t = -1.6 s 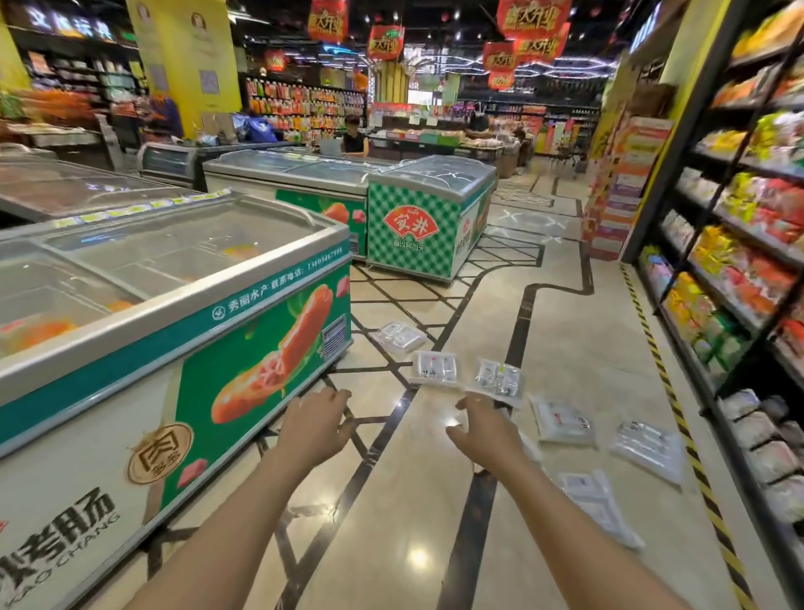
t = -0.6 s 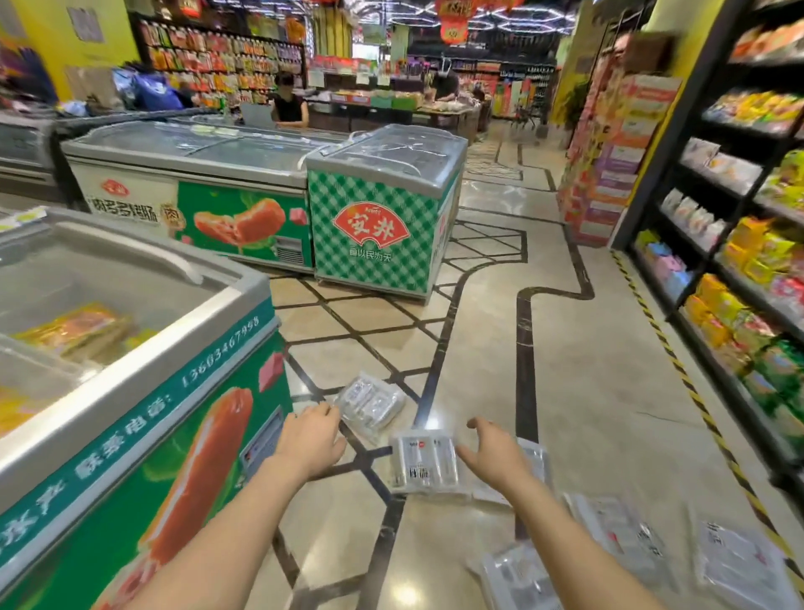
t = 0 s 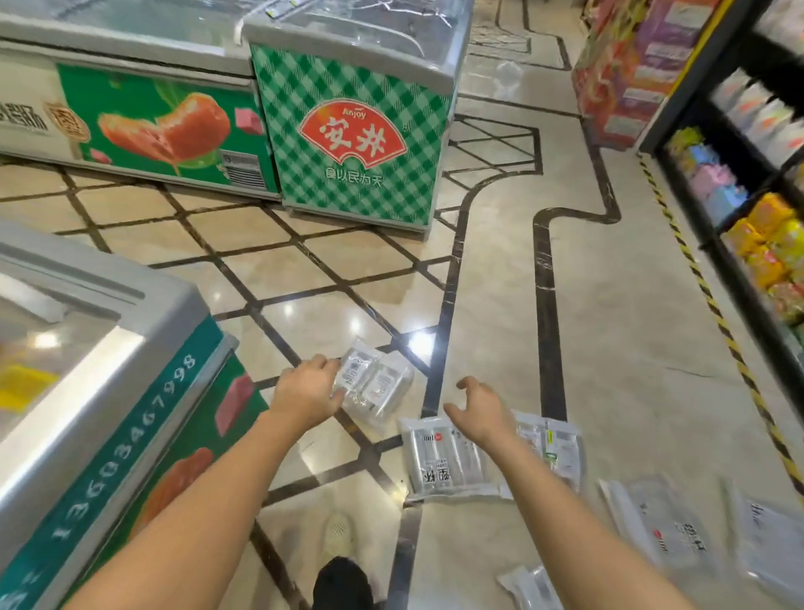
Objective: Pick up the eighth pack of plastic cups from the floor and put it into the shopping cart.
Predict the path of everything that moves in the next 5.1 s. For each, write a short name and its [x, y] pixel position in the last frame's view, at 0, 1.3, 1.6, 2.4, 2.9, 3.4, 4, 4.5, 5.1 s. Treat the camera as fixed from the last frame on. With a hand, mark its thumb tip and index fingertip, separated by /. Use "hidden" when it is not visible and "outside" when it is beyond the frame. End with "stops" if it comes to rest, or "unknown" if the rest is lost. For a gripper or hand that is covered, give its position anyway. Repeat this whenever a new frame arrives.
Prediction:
clear pack of plastic cups: [372, 381] [369, 380] [368, 382] [408, 292] [482, 222] outside hidden hidden hidden
left hand: [344, 385]/[337, 357] [355, 363]/[345, 354] [358, 362]/[344, 356] [385, 266]/[368, 255] [438, 176]/[414, 150] [774, 304]/[725, 221] unknown
right hand: [446, 402]/[459, 387] [390, 380]/[406, 382] [389, 382]/[404, 386] [445, 289]/[463, 294] [570, 222]/[604, 232] outside unknown

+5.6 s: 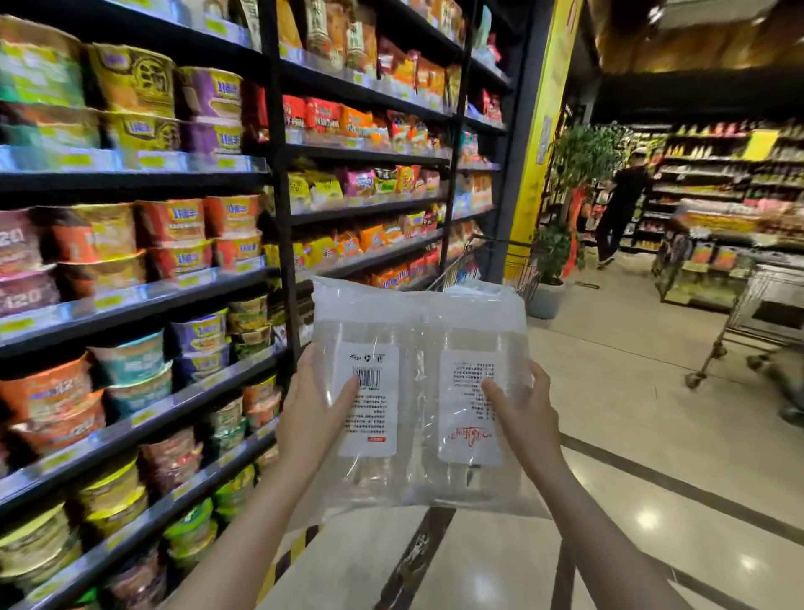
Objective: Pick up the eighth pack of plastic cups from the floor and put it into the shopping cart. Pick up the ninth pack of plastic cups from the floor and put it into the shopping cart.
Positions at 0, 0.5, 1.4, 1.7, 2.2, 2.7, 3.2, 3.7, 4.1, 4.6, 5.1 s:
clear pack of plastic cups: [417, 396] [444, 300] [473, 260] [475, 255] [483, 265] [482, 284] stops
left hand: [357, 372]/[316, 337] [411, 278]/[394, 260] [452, 246]/[443, 237] [457, 245]/[450, 241] [468, 252]/[464, 250] [469, 271]/[465, 269] [470, 270]/[464, 267] [474, 253]/[474, 250] [465, 248]/[463, 245] [457, 250]/[450, 246] [443, 259]/[432, 254]
right hand: [485, 378]/[519, 355] [482, 289]/[505, 284] [495, 250]/[511, 251] [495, 245]/[507, 246] [501, 256]/[512, 257] [501, 273]/[510, 276] [502, 274]/[511, 277] [496, 255]/[501, 252] [491, 248]/[495, 244] [490, 251]/[490, 245] [472, 260]/[469, 253]

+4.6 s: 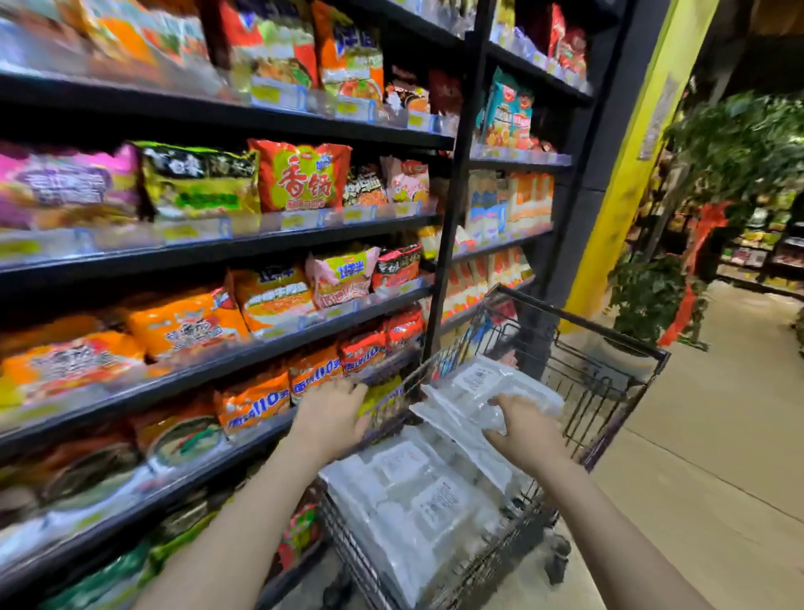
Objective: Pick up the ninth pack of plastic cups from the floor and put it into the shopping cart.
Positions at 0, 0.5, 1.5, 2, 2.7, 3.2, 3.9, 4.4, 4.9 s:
left hand: [372, 408]/[361, 384] [157, 604]/[143, 540] unknown
right hand: [480, 421]/[487, 392] [358, 537]/[368, 480] unknown

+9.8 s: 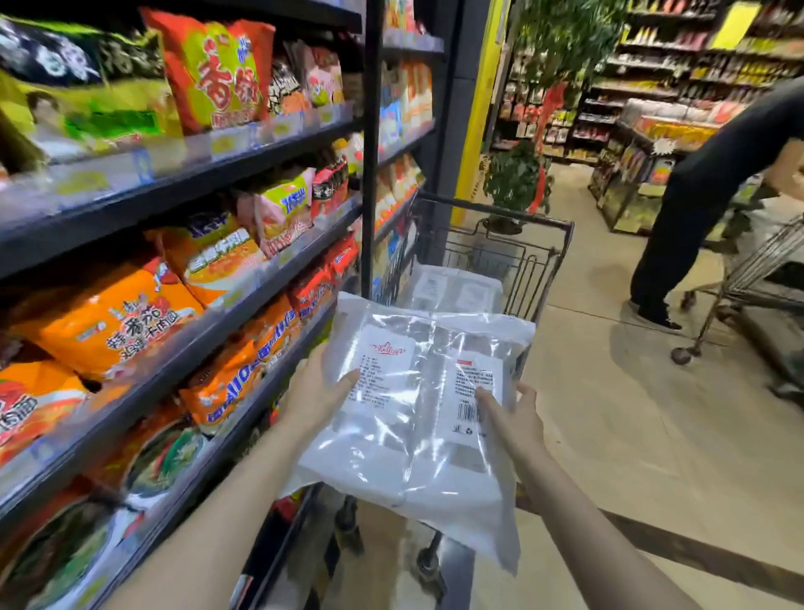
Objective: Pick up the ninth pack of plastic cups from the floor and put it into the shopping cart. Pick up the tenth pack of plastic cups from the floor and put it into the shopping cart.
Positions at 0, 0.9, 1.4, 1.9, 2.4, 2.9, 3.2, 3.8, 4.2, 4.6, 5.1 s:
clear pack of plastic cups: [421, 413] [420, 386] [420, 386] [420, 376] [431, 389] [431, 389] [431, 389] hidden hidden hidden hidden
left hand: [357, 368]/[328, 340] [386, 362]/[369, 350] [390, 353]/[370, 351] [383, 350]/[367, 340] [343, 334]/[334, 321] [238, 541]/[212, 518] outside unknown
right hand: [479, 387]/[511, 380] [458, 376]/[485, 382] [455, 383]/[479, 390] [458, 364]/[482, 356] [418, 331]/[425, 310] [354, 400]/[352, 364] [293, 481]/[271, 426] outside unknown

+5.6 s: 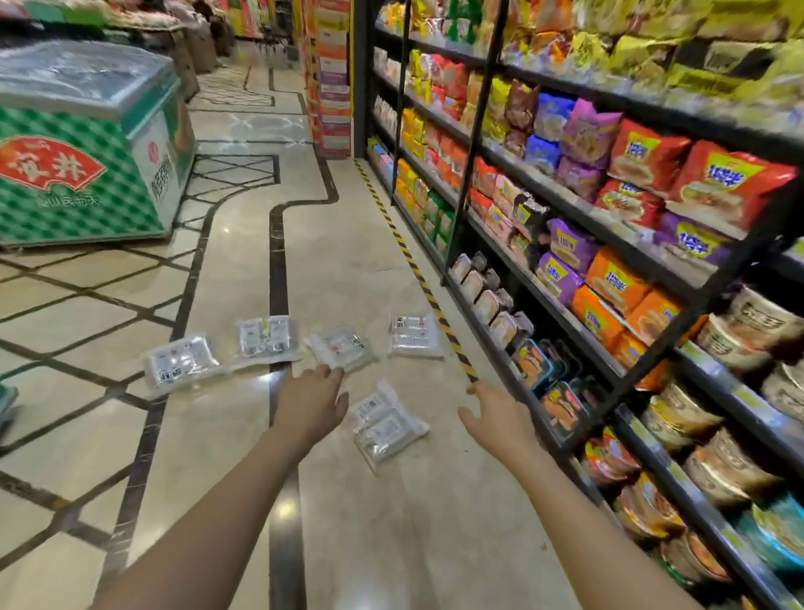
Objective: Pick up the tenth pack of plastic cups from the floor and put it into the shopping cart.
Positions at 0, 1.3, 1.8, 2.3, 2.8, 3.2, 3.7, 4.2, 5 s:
clear pack of plastic cups: [383, 425] [383, 420] [380, 429] [400, 391] [449, 289] [495, 216] [539, 208] [655, 298] outside
left hand: [346, 386]/[339, 367] [372, 393]/[368, 385] [376, 399]/[369, 388] [390, 360]/[382, 352] [428, 254]/[422, 244] [473, 179]/[473, 167] [526, 164]/[532, 153] [652, 223]/[678, 211] outside
right hand: [459, 402]/[467, 385] [402, 419]/[417, 425] [403, 429]/[414, 440] [426, 392]/[442, 401] [490, 283]/[506, 293] [544, 219]/[572, 224] [584, 207]/[623, 217] [702, 297]/[771, 333] unknown

